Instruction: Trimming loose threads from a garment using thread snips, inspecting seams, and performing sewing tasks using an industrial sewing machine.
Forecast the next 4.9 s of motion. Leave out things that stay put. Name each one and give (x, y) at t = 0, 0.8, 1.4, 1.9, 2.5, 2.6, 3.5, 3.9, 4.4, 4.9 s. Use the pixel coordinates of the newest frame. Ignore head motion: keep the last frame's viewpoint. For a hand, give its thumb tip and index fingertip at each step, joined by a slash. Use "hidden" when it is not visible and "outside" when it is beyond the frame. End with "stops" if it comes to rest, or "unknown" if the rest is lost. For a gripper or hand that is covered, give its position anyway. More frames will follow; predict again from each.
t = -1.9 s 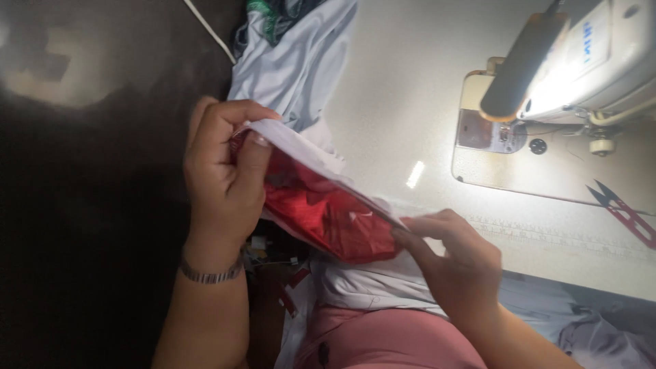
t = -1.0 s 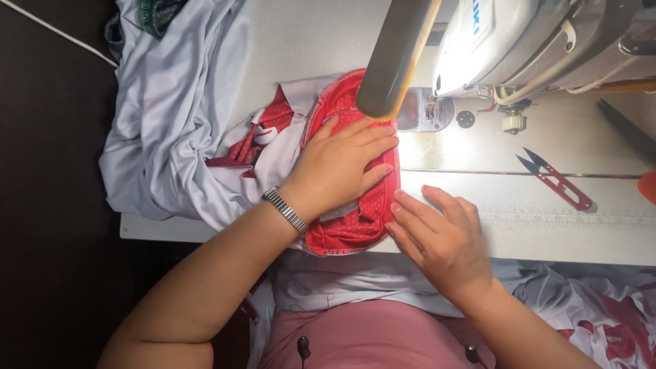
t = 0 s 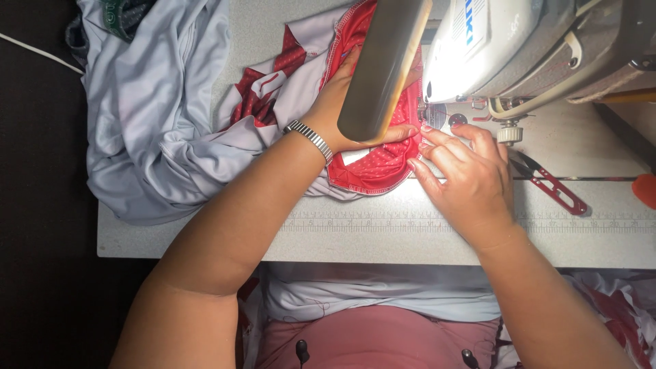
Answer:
white and red jersey: (308, 97) (309, 96) (309, 87) (304, 125) (295, 119) (293, 118) (328, 144) (327, 129) stops
left hand: (411, 133)/(419, 66) (411, 138)/(421, 69) (413, 136)/(425, 74) (343, 197)/(331, 201) (417, 178)/(389, 195) (418, 177)/(391, 197) (432, 262)/(392, 250) (416, 216)/(417, 170) (415, 215)/(415, 181) (412, 201)/(413, 171)
right hand: (415, 161)/(425, 156) (411, 163)/(423, 158) (413, 165)/(423, 161) (440, 152)/(431, 134) (429, 130)/(420, 120) (430, 130)/(418, 119) (435, 209)/(423, 203) (420, 215)/(420, 205) (419, 210)/(421, 201) (418, 195)/(416, 189)

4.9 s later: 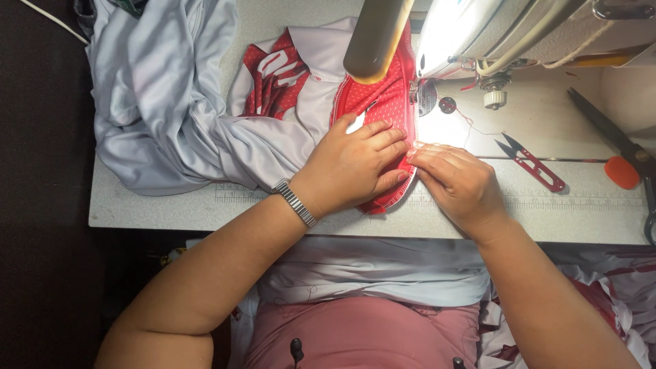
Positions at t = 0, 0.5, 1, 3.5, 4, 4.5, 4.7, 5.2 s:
white and red jersey: (328, 103) (321, 96) (317, 96) (313, 92) (272, 64) (231, 155) (222, 143) (189, 130)
red thread snips: (532, 164) (532, 164) (532, 164) (532, 164) (532, 164) (532, 164) (527, 157) (317, 156)
left hand: (406, 173)/(407, 146) (401, 156)/(404, 131) (402, 150)/(405, 125) (402, 139)/(402, 79) (371, 101)/(338, 36) (255, 77)/(262, 31) (243, 73)/(243, 85) (221, 165)/(217, 155)
right hand: (412, 165)/(411, 159) (411, 148)/(408, 144) (412, 141)/(410, 137) unknown

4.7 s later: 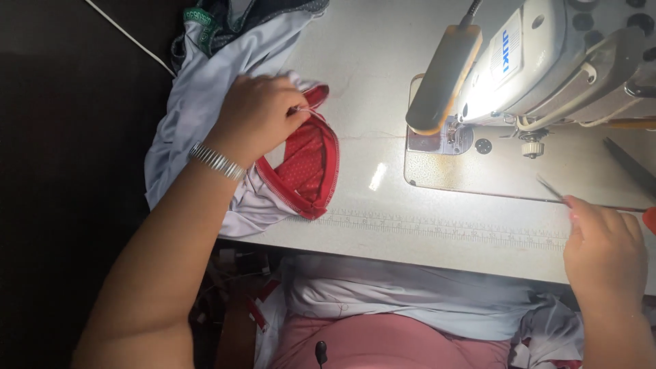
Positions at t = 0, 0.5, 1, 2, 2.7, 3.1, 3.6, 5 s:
white and red jersey: (279, 164) (263, 154) (264, 160) (271, 165) (272, 170) (276, 175) (279, 176) (305, 223)
red thread snips: (562, 197) (363, 184) (338, 171) (329, 220) (328, 231) (525, 206) (517, 221) (409, 229)
left hand: (306, 108)/(303, 116) (287, 186)/(285, 177) (289, 206)/(282, 203) (299, 220)/(301, 216) (291, 234)/(293, 233) (221, 222)/(227, 208) (318, 219)/(316, 215) (375, 217)/(357, 206)
right hand: (586, 221)/(571, 200) (368, 187)/(372, 169) (358, 174)/(356, 160) (357, 215)/(341, 243) (353, 226)/(348, 257) (523, 213)/(540, 189) (340, 211)/(349, 210) (421, 217)/(399, 244)

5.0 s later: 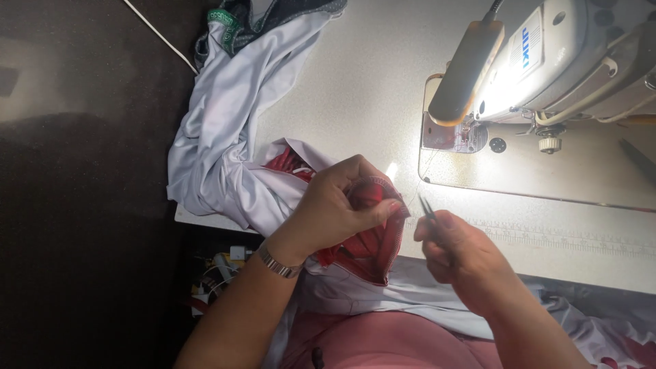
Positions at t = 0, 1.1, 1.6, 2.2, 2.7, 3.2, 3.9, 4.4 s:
white and red jersey: (333, 210) (335, 208) (293, 180) (299, 191) (295, 185) (309, 194) stops
red thread snips: (433, 219) (422, 224) (419, 202) (443, 207) (448, 202) (428, 220) (421, 225) (455, 214)
left hand: (398, 208)/(381, 197) (404, 220)/(385, 204) (251, 103)/(226, 96) (389, 198)/(412, 193) (363, 178)/(365, 186) (399, 218)/(382, 191) (402, 225)/(386, 202) (391, 219)/(378, 200)
right hand: (442, 211)/(418, 238) (428, 212)/(439, 246) (403, 227)/(404, 205) (415, 219)/(423, 212) (419, 211)/(424, 210) (439, 205)/(409, 235) (426, 208)/(411, 242) (422, 213)/(428, 202)

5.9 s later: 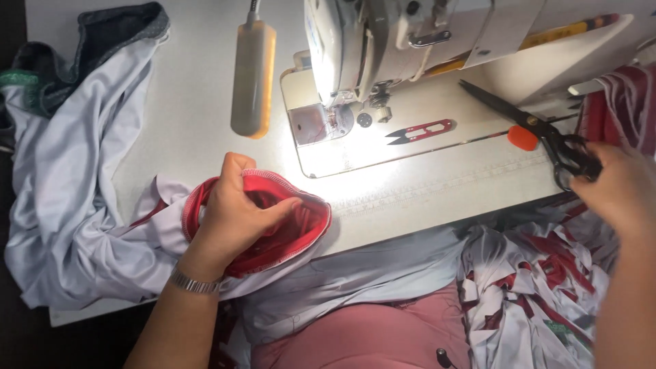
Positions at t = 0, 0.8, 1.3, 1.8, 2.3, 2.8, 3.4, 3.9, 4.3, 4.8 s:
white and red jersey: (241, 231) (224, 241) (209, 261) (210, 261) (208, 262) (208, 262) (220, 265) (226, 264) stops
large black scissors: (535, 125) (516, 191) (349, 270) (347, 267) (350, 265) (354, 266) (358, 257) (344, 261) stops
left hand: (295, 207)/(253, 181) (290, 231)/(234, 193) (285, 261)/(232, 221) (286, 255)/(231, 219) (284, 255)/(231, 218) (286, 257)/(237, 215) (268, 236)/(234, 224) (280, 233)/(241, 191) (284, 236)/(250, 192) (284, 238)/(247, 199)
right hand: (575, 178)/(586, 146) (548, 268)/(534, 235) (397, 330)/(392, 312) (393, 327)/(393, 312) (387, 318)/(398, 310) (394, 319)/(400, 309) (394, 311)/(401, 303) (383, 311)/(392, 306) (383, 308)/(391, 304) (384, 307)/(396, 303)

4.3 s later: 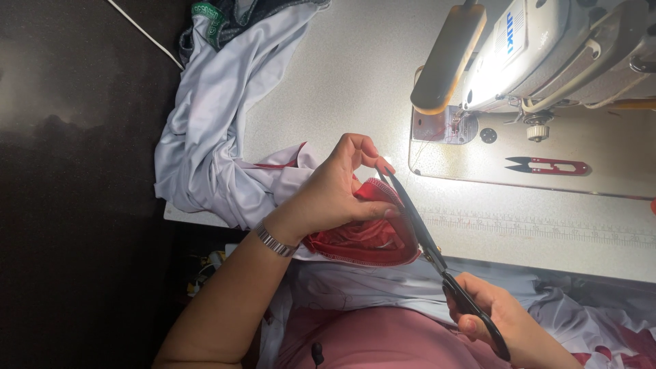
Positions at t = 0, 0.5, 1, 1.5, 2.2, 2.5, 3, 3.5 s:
white and red jersey: (333, 217) (334, 217) (334, 217) (334, 217) (342, 228) (345, 227) (338, 223) (336, 215)
large black scissors: (434, 256) (436, 259) (439, 261) (451, 264) (516, 187) (507, 190) (472, 247) (436, 258)
left hand: (393, 212)/(377, 160) (394, 214)/(374, 166) (392, 219)/(374, 171) (394, 223)/(375, 175) (379, 235)/(374, 222) (384, 193)/(377, 203) (399, 222)/(366, 194) (393, 208)/(358, 170)
right hand: (463, 317)/(460, 318) (461, 317)/(465, 320) (457, 324)/(471, 322) (467, 321)/(483, 324) (457, 248)/(481, 249) (452, 249)/(475, 246) (471, 324)/(465, 302) (446, 321)/(452, 319)

